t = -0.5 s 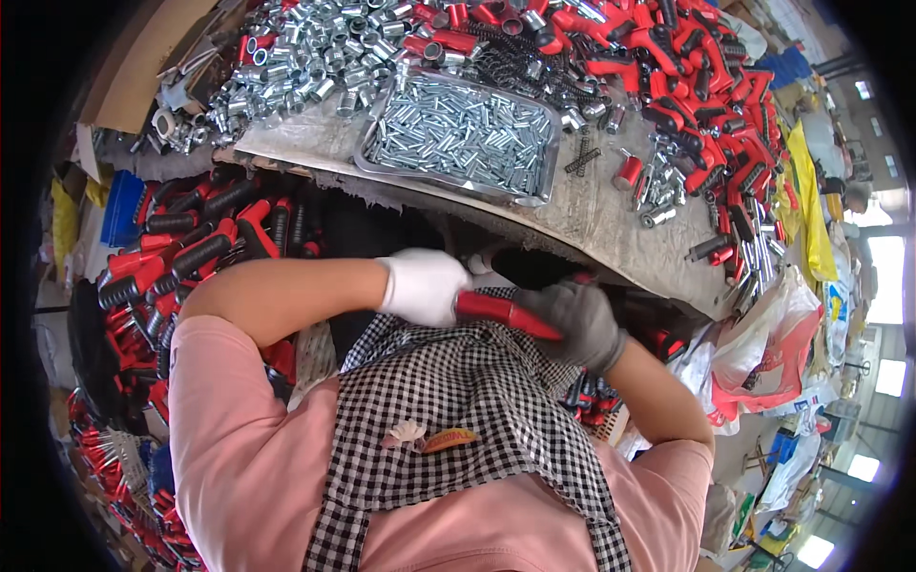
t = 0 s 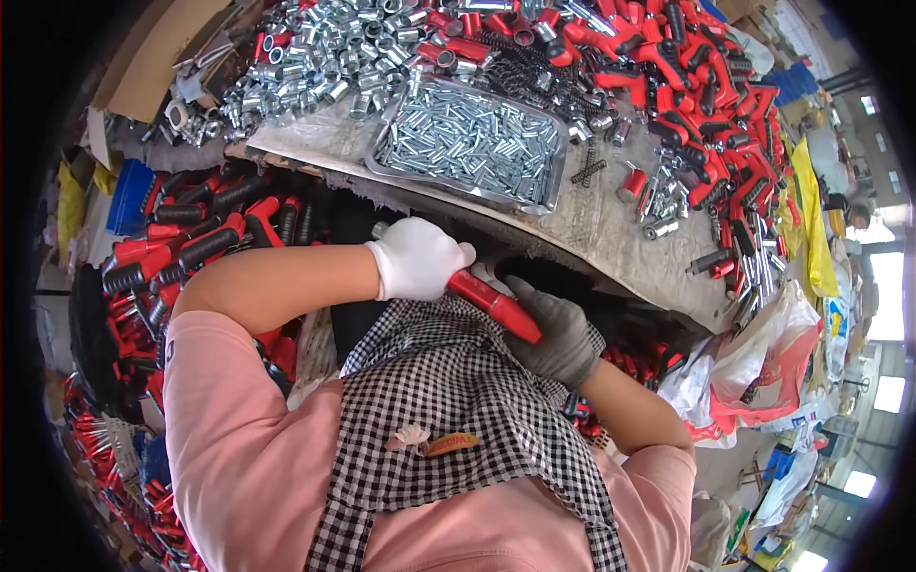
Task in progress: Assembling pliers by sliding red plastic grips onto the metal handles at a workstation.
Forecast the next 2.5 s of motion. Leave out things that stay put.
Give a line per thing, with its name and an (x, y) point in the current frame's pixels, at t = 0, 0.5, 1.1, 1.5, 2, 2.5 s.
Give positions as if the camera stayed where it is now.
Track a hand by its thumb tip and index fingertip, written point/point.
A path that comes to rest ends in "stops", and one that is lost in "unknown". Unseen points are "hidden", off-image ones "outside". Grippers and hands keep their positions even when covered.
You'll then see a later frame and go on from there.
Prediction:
red-handled tool with metal barrel: (461, 282) (421, 193) (433, 279) (445, 287) (458, 276) (452, 285)
left hand: (443, 278)/(440, 269) (408, 105)/(458, 124) (474, 282)/(484, 285) (501, 293)/(495, 295) (527, 285)/(509, 276) (515, 300)/(515, 275)
right hand: (509, 330)/(505, 283) (434, 323)/(414, 264) (653, 199)/(660, 191) (553, 270)/(543, 252) (568, 257)/(564, 212) (661, 174)/(670, 172)

